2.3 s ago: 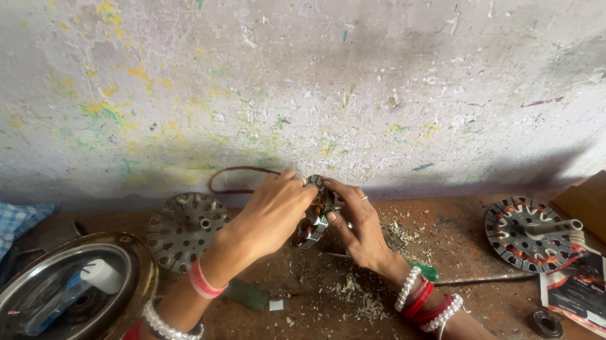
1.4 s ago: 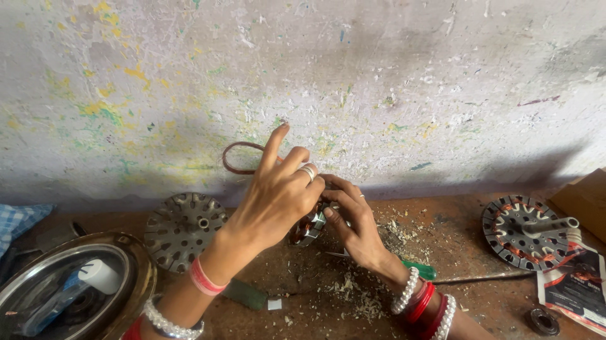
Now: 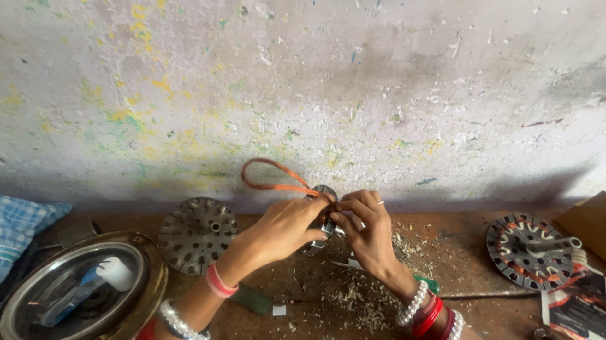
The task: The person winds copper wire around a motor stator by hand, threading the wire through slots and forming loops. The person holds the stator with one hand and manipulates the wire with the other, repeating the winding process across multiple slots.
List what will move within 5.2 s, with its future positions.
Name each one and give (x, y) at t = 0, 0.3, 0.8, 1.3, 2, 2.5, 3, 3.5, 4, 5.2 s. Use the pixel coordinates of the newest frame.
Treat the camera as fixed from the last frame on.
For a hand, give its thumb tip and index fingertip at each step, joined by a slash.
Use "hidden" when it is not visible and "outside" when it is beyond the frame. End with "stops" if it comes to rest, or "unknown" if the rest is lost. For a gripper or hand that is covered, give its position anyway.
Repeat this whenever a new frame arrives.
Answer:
slotted metal motor stator with copper windings: (320, 217) (319, 217) (320, 218) (322, 231) stops
loop of bundled copper wire: (279, 179) (324, 177) (335, 167) (337, 169) (346, 166) (350, 168) (356, 169) (361, 173) (357, 171) (360, 176)
left hand: (325, 236)/(328, 202) (326, 238)/(326, 205) (328, 240)/(328, 201) (327, 216)/(325, 205) (338, 218)/(339, 216) (336, 211)/(334, 213) (337, 213)/(336, 214) (337, 213)/(337, 214) (338, 213)/(337, 214) (327, 213)/(329, 208)
right hand: (334, 215)/(336, 207) (347, 208)/(344, 210) (362, 198)/(354, 212) (364, 197)/(356, 209) (374, 194)/(370, 207) (416, 182)/(378, 179) (344, 220)/(342, 212) (363, 208)/(364, 211) (374, 201)/(372, 193) (346, 216)/(344, 216)

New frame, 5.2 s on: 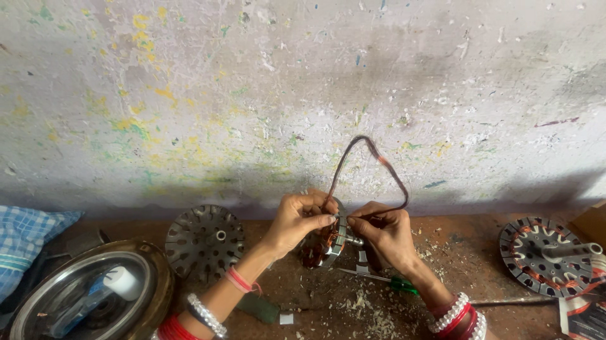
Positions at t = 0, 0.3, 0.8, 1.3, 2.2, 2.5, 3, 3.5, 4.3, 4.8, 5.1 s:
loop of bundled copper wire: (365, 181) (364, 183) (360, 184) (354, 188) (342, 203) (347, 194) (359, 187) (318, 172) (311, 185) (314, 163) (312, 172)
left hand: (333, 220)/(334, 214) (333, 220)/(335, 212) (332, 218)/(334, 213) (328, 219)/(328, 214) (342, 228)/(344, 223) (341, 228)/(343, 221) (343, 224)/(342, 216) (333, 213)/(334, 212) (330, 216)/(315, 222) (315, 197)/(323, 208) (327, 219)/(329, 215)
right hand: (352, 222)/(350, 222) (356, 224)/(352, 224) (355, 223)/(351, 220) (355, 220)/(351, 216) (352, 221)/(349, 213) (353, 219)/(350, 216) (367, 208)/(361, 206) (330, 236)/(338, 216) (333, 232)/(333, 213) (333, 234)/(332, 215) (332, 232)/(329, 217)

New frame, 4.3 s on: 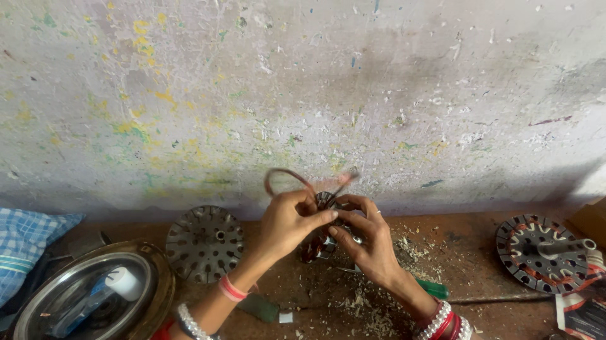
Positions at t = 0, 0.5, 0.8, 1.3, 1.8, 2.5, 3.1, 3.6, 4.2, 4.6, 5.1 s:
loop of bundled copper wire: (311, 186) (313, 164) (311, 173) (295, 189) (290, 181) (279, 188) (291, 191) (289, 190) (278, 189) (264, 200) (270, 185)
left hand: (330, 216)/(314, 222) (315, 198)/(322, 208) (326, 220)/(328, 215) (318, 205)/(317, 207) (313, 200)/(317, 206) (302, 186)/(303, 192) (279, 186)/(284, 177) (278, 166)/(269, 194) (224, 154)/(256, 162) (220, 184)/(212, 170) (259, 177)/(248, 127)
right hand: (333, 232)/(332, 214) (332, 234)/(331, 216) (331, 233)/(328, 217) (332, 231)/(331, 213) (332, 234)/(334, 213) (333, 234)/(338, 217) (334, 232)/(338, 216) (332, 238)/(321, 210) (331, 241)/(323, 208) (332, 239)/(324, 206) (332, 234)/(337, 192)

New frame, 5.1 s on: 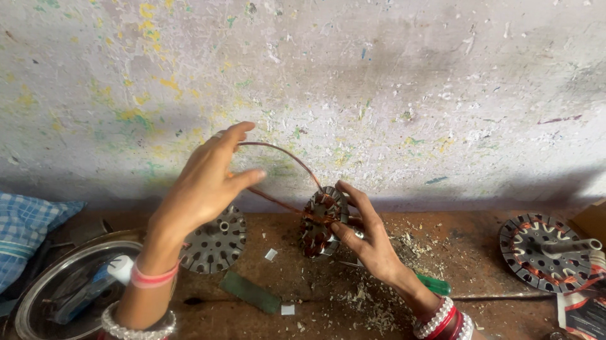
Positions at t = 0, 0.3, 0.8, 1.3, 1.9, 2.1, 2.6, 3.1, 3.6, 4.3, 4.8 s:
loop of bundled copper wire: (274, 177) (274, 180) (270, 178) (276, 174) (273, 181) (271, 179) (272, 172) (273, 178) (271, 177) (268, 181) (261, 202)
left hand: (264, 169)/(253, 118) (231, 173)/(250, 133) (239, 153)/(230, 148) (249, 137)/(253, 135) (237, 159)/(234, 150) (239, 138)/(241, 140) (213, 122)/(228, 118) (235, 143)/(232, 141) (229, 144)/(226, 134) (222, 158)/(219, 156) (203, 189)/(204, 175)
right hand: (335, 228)/(341, 186) (336, 227)/(340, 188) (335, 227)/(334, 192) (334, 227)/(332, 196) (335, 227)/(332, 196) (334, 227)/(331, 197) (333, 228)/(331, 196) (335, 227)/(333, 198) (335, 227)/(333, 196) (335, 226)/(333, 197) (337, 227)/(334, 191)

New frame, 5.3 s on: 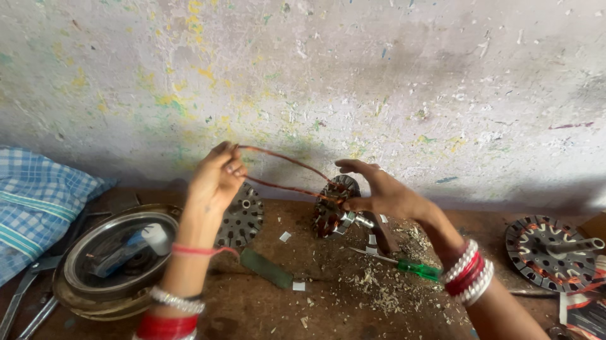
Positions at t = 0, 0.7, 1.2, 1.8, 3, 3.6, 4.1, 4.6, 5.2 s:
slotted metal motor stator with copper windings: (337, 207) (333, 220) (333, 220) (333, 220) (333, 220) (333, 220) (333, 220) (333, 220) (340, 211)
left hand: (235, 146)/(233, 147) (259, 150)/(258, 148) (262, 150)/(266, 151) (254, 153)/(258, 163) (243, 138)/(248, 139) (238, 139)/(246, 144) (263, 167)/(265, 170) (242, 143)/(251, 147) (266, 132)/(257, 114)
right hand: (343, 211)/(333, 162) (269, 146)/(266, 145) (275, 151)/(275, 148) (274, 147)/(274, 145) (271, 146)/(268, 147) (280, 143)/(279, 141) (274, 149)/(270, 150) (338, 145)/(330, 134) (328, 237)/(346, 172)

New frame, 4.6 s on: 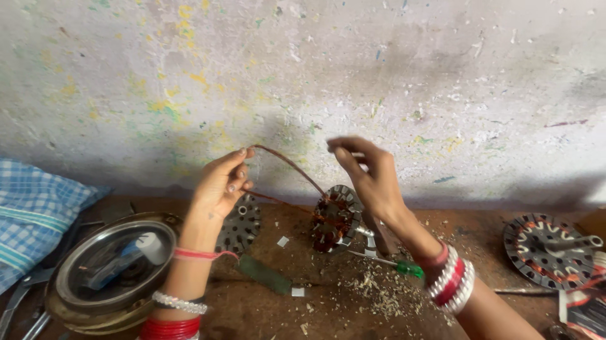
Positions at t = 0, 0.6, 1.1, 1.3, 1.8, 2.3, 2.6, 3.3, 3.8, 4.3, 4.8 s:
slotted metal motor stator with copper windings: (336, 219) (339, 219) (346, 216) (342, 213) (341, 213) (342, 211) (346, 213) (341, 208) (336, 209) (340, 204) (346, 203)
loop of bundled copper wire: (282, 179) (292, 177) (287, 188) (291, 194) (284, 189) (276, 176) (283, 185) (285, 174) (293, 181) (286, 175) (362, 135)
left hand: (242, 151)/(250, 156) (265, 140)/(255, 123) (338, 216)/(340, 205) (325, 198)/(325, 198) (275, 166)/(276, 163) (327, 209)/(322, 208) (327, 223)/(334, 214) (314, 202)/(312, 202) (270, 171)/(273, 167) (344, 268)/(325, 258) (347, 225)/(337, 194)
right hand: (337, 152)/(329, 142) (328, 244)/(346, 179) (327, 244)/(347, 178) (331, 242)/(346, 180) (333, 239)/(347, 181) (332, 238)/(345, 181) (332, 240)/(347, 184) (336, 226)/(346, 189) (334, 222)/(339, 208) (341, 213)/(346, 202) (358, 202)/(352, 200)

